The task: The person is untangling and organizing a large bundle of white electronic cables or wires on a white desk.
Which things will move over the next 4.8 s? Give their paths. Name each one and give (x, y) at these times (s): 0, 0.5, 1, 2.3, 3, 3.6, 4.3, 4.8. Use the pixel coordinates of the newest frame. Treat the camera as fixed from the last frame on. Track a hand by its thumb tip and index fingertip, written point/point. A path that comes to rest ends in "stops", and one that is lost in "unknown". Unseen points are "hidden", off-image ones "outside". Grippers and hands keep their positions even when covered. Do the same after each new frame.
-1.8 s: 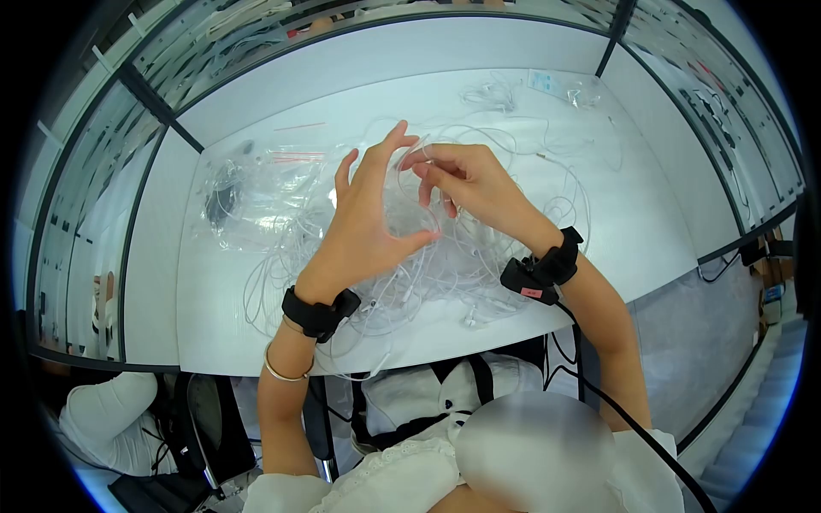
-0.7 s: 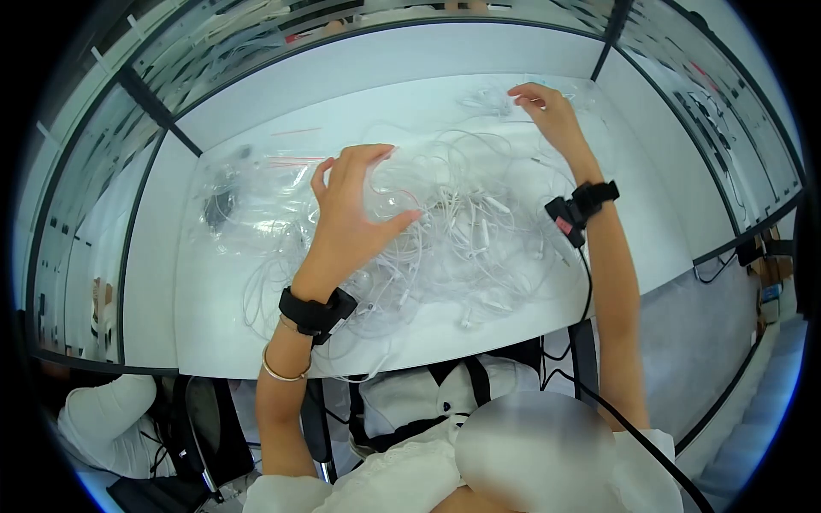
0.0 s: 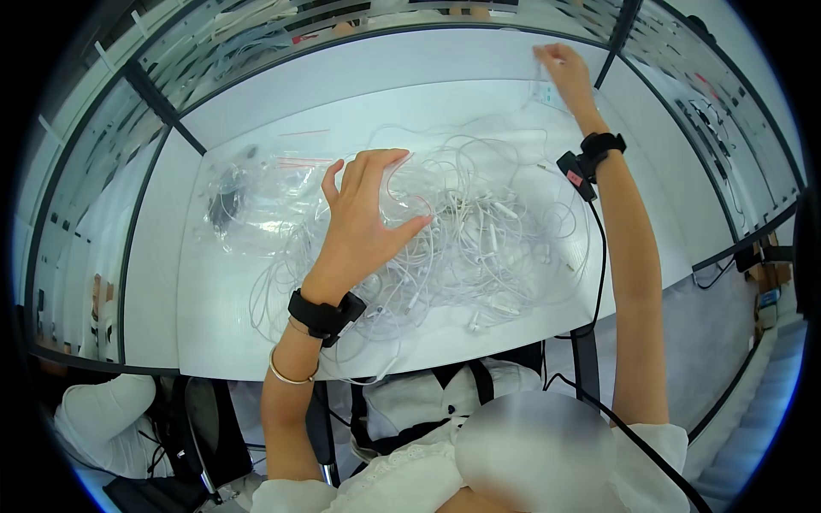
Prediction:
clear zip bag with red seal: (400, 205) (400, 206) (399, 205) (396, 201) (405, 211) (411, 227) stops
coiled white earphones: (540, 77) (549, 95) (515, 130) (497, 161) (455, 200) (452, 197) (435, 215) (414, 208)
left hand: (419, 219)/(405, 157) (426, 222)/(407, 157) (424, 224)/(408, 154) (421, 219)/(398, 148) (429, 239)/(412, 152) (431, 259)/(423, 164) (430, 253)/(421, 158) (434, 241)/(418, 149)
right hand: (539, 51)/(542, 51) (546, 45)/(538, 65) (511, 92)/(513, 105) (488, 148)/(473, 124) (461, 208)/(439, 188) (451, 207)/(435, 183) (434, 201)/(402, 195) (408, 204)/(399, 197)

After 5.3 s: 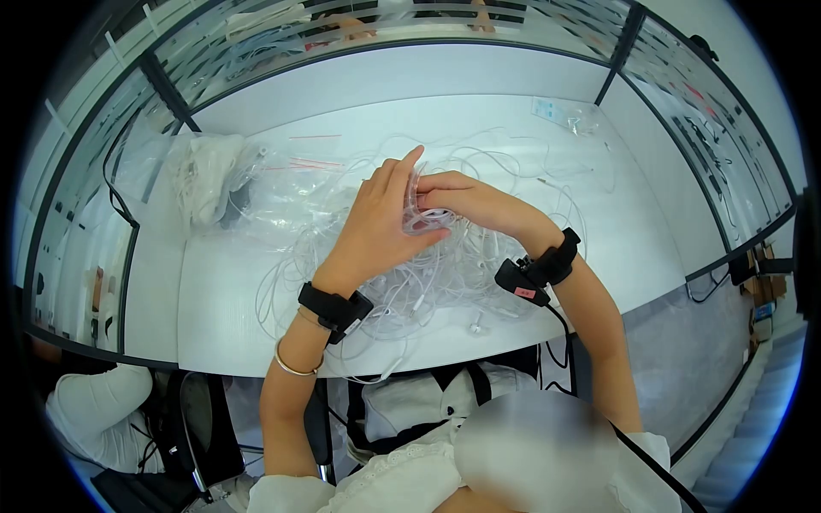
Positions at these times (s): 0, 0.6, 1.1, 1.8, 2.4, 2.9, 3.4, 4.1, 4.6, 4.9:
clear zip bag with red seal: (413, 223) (422, 228) (427, 226) (422, 241) (432, 215) (429, 222) (433, 224) (439, 209) (432, 196) (433, 194)
coiled white earphones: (423, 215) (427, 217) (430, 218) (425, 209) (442, 187) (439, 203) (441, 215) (448, 222) (452, 210) (449, 210)
left hand: (441, 234)/(423, 152) (452, 238)/(455, 155) (440, 260)/(446, 156) (450, 237)/(444, 219) (450, 198)/(451, 185) (462, 204)/(465, 194) (447, 190)/(459, 181) (424, 145)/(432, 155) (386, 139)/(409, 146) (382, 137)/(403, 148)
right hand: (427, 198)/(411, 206) (418, 212)/(393, 207) (461, 208)/(425, 197) (437, 208)/(410, 210) (467, 148)/(452, 144) (454, 173)/(440, 172) (437, 176)/(424, 176) (464, 154)/(466, 157) (482, 134)/(478, 142) (489, 131)/(488, 140)

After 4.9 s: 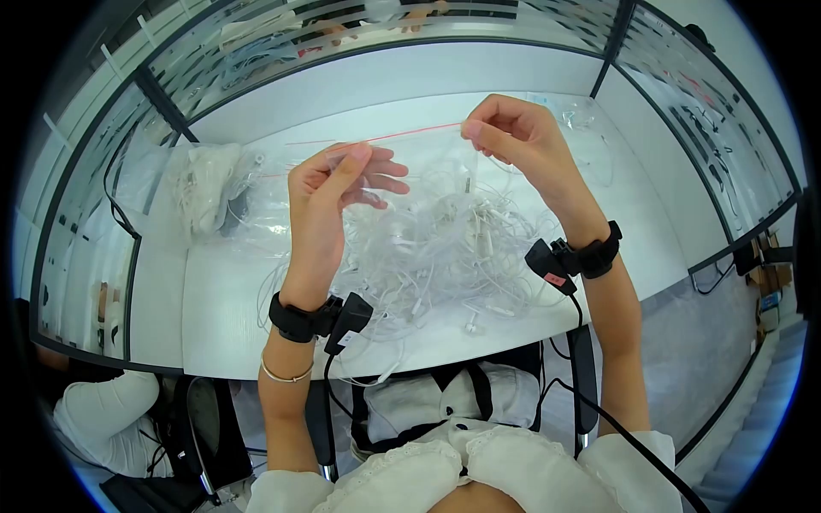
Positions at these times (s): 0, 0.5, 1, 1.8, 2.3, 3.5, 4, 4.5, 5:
clear zip bag with red seal: (417, 196) (426, 192) (423, 203) (418, 225) (412, 222) (421, 213) (427, 219) (416, 210) (414, 206)
coiled white earphones: (434, 212) (443, 209) (441, 221) (443, 243) (445, 243) (449, 237) (449, 241) (450, 236) (449, 234)
left hand: (363, 143)/(386, 152) (370, 132)/(406, 144) (383, 154)/(399, 161) (403, 182)/(400, 183) (396, 180)/(398, 183) (356, 166)/(384, 186) (394, 175)/(401, 179) (368, 166)/(385, 168) (343, 158)/(388, 169)
right hand: (471, 130)/(471, 139) (465, 132)/(465, 138) (430, 154)/(440, 155) (424, 181)/(430, 182) (429, 175)/(432, 179) (438, 165)/(442, 168) (432, 175)/(437, 177) (444, 152)/(444, 163) (458, 137)/(440, 179)

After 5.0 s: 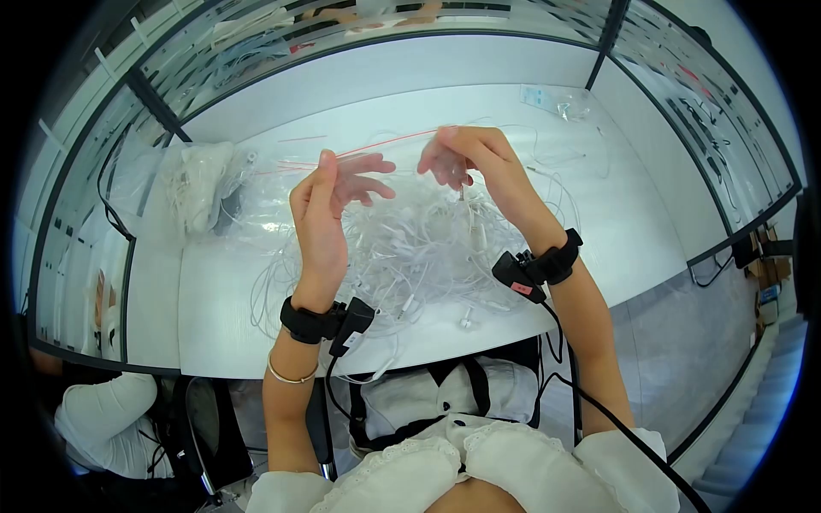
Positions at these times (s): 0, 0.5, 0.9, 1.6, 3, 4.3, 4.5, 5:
clear zip bag with red seal: (402, 199) (406, 206) (409, 213) (406, 209) (575, 95) (566, 104) stops
coiled white earphones: (439, 227) (440, 232) (440, 236) (439, 234) (575, 98) (569, 107) stops
loose white earphone cable: hidden hidden hidden hidden hidden (487, 7) (461, 1) outside
left hand: (328, 152)/(376, 163) (349, 161)/(387, 175) (390, 172)/(395, 171) (354, 158)/(379, 168) (330, 148)/(351, 136) (355, 168)/(356, 150) (364, 156)/(347, 125) (374, 129)/(364, 99)
right hand: (446, 128)/(428, 171) (439, 139)/(429, 176) (416, 165)/(417, 170) (428, 153)/(424, 171) (588, 114)/(590, 97) outside/(509, 18) outside unknown

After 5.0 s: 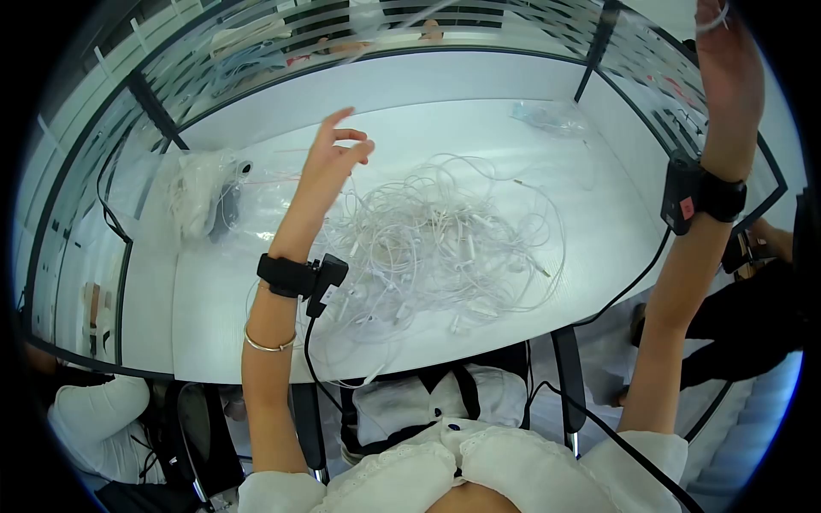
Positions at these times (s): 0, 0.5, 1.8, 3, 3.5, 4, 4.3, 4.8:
large plastic bag with white contents: (196, 194) (196, 194) (196, 194) (177, 170) (175, 74) outside (221, 6) outside
loose white earphone cable: (430, 15) (559, 48) (395, 135) (482, 147) (478, 170) (483, 155) stops
left hand: (370, 143)/(360, 113) (252, 153)/(264, 141) (150, 184)/(145, 186) (108, 116)/(115, 109) unknown

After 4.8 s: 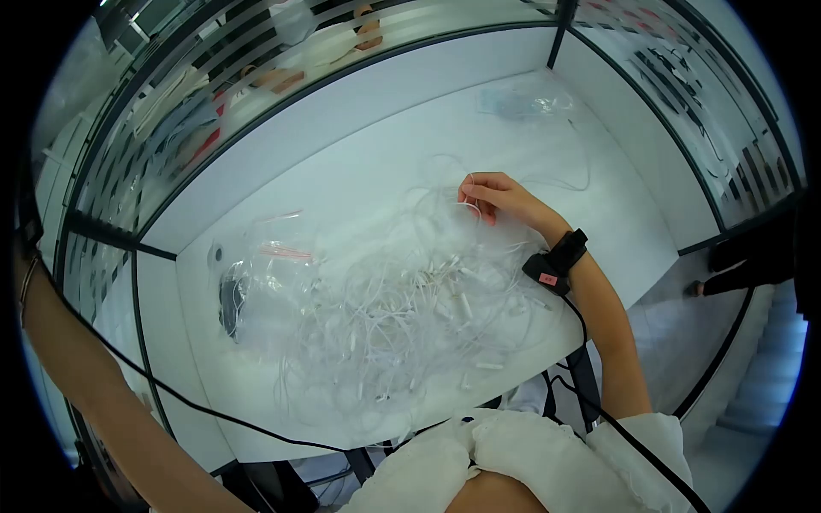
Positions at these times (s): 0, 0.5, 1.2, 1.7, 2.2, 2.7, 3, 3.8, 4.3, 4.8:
large plastic bag with white contents: (74, 90) (111, 57) (178, 112) (208, 89) hidden hidden hidden hidden hidden hidden
loose white earphone cable: (464, 198) (467, 196) (466, 197) (466, 197) (465, 199) (458, 200) (443, 279) (345, 292) (377, 300) (384, 307)
right hand: (466, 188)/(466, 205) (467, 187)/(466, 204) (467, 189)/(465, 204) (466, 189)/(464, 204) (465, 190)/(461, 203) (453, 183)/(475, 197) (426, 240)/(448, 245) (442, 240)/(429, 214) (606, 114)/(586, 117) (650, 135)/(635, 141)

